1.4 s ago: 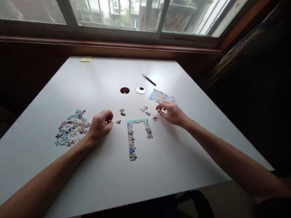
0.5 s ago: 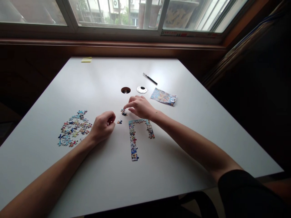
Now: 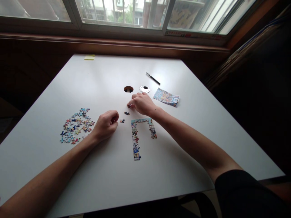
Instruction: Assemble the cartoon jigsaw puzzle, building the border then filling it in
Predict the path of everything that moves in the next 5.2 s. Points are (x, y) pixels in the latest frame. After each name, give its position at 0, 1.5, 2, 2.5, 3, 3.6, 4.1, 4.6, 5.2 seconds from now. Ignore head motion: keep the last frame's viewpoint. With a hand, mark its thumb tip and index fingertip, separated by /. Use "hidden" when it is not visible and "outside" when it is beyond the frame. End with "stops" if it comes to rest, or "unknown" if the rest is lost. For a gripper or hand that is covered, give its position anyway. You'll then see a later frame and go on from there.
dark multicolored jigsaw piece: (129, 106) (146, 122) (148, 122) (163, 110) hidden hidden (168, 112) (166, 111) (164, 110)
reddish-pink jigsaw piece: (160, 118) (160, 118) (160, 118) (160, 118) (160, 118) (158, 116) (148, 132) (157, 114) (161, 116)
right hand: (132, 105)/(128, 107) (146, 122)/(148, 117) (150, 125)/(153, 122) (164, 109)/(163, 109) (163, 113)/(159, 114) (159, 117)/(158, 116) (153, 138)/(149, 131) (159, 114)/(157, 114) (166, 110)/(163, 110)

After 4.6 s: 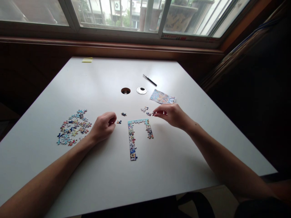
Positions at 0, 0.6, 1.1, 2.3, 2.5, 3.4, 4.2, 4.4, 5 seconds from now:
dark multicolored jigsaw piece: (161, 111) (160, 111) (152, 117) (153, 139) (153, 139) (152, 140) stops
left hand: (111, 123)/(112, 124) (111, 124)/(113, 124) (111, 123)/(113, 124) (112, 123)/(113, 124) (112, 123)/(113, 124) (112, 124)/(113, 124) (113, 124)/(114, 124) (125, 136)/(126, 127) (133, 154)/(135, 130)
right hand: (155, 115)/(153, 115) (162, 111)/(160, 111) (154, 118)/(152, 116) (157, 142)/(153, 140) (156, 142)/(153, 140) (156, 142)/(153, 141) (157, 139)/(153, 139) (156, 137)/(155, 130) (152, 141)/(149, 130)

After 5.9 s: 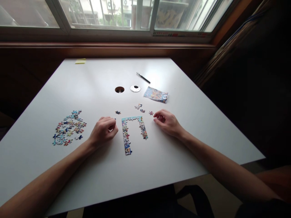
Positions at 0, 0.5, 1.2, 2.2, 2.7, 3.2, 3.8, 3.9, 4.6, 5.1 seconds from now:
reddish-pink jigsaw piece: (151, 113) (150, 114) (152, 115) (144, 118) (145, 117) (149, 110) stops
right hand: (156, 119)/(154, 118) (153, 114)/(150, 112) (152, 116)/(151, 115) (144, 118)/(143, 115) (146, 118)/(141, 114) (150, 110)/(148, 109) (149, 111)/(148, 111) (149, 111)/(148, 110) (149, 110)/(148, 108) (137, 106)/(137, 107)

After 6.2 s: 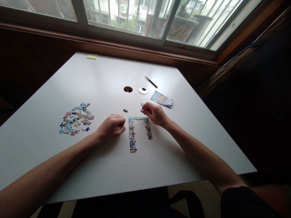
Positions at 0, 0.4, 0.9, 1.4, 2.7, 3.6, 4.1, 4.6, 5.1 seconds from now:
pale blue patterned jigsaw piece: (142, 111) (141, 115) (143, 129) (155, 137) (152, 139) stops
left hand: (121, 125)/(118, 128) (121, 125)/(118, 128) (121, 125)/(118, 128) (122, 124)/(118, 128) (143, 152)/(153, 140) (141, 145)/(152, 135) (122, 123)/(116, 128) (121, 125)/(116, 130) (122, 126)/(116, 130)
right hand: (142, 111)/(142, 110) (143, 116)/(142, 115) (148, 130)/(146, 130) (157, 139)/(156, 136) (156, 139)/(155, 138) (161, 129)/(160, 128) (161, 128)/(159, 127) (154, 114)/(153, 112) (155, 116)/(157, 115)

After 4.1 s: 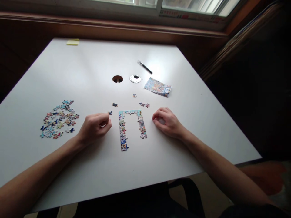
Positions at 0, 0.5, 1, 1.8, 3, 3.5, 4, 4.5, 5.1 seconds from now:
reddish-pink jigsaw piece: (147, 105) (147, 104) (149, 105) (147, 100) (146, 126) (150, 139) (150, 135) (149, 135) (145, 140)
right hand: (156, 121)/(154, 120) (148, 105)/(147, 103) (148, 108)/(150, 106) (150, 109)/(145, 100) (150, 128)/(147, 123) (153, 137)/(150, 138) (155, 138)/(152, 138) (154, 137)/(152, 137) (152, 140)/(149, 144)

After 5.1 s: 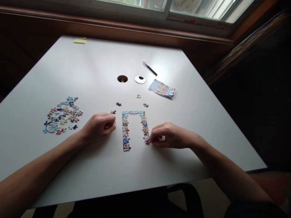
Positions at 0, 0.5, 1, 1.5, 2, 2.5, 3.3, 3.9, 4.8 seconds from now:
left hand: (114, 122)/(106, 127) (114, 122)/(106, 127) (114, 122)/(105, 127) (114, 122)/(106, 127) (114, 122)/(105, 127) (113, 123)/(106, 128) (112, 115)/(108, 120) (111, 118)/(108, 122) (112, 120)/(107, 123)
right hand: (155, 143)/(153, 146) (153, 144)/(147, 142) (153, 143)/(149, 143) (153, 140)/(149, 144) (156, 124)/(153, 127) (154, 124)/(166, 128) (151, 114)/(149, 105) (147, 105)/(146, 105) (145, 110)/(144, 106)

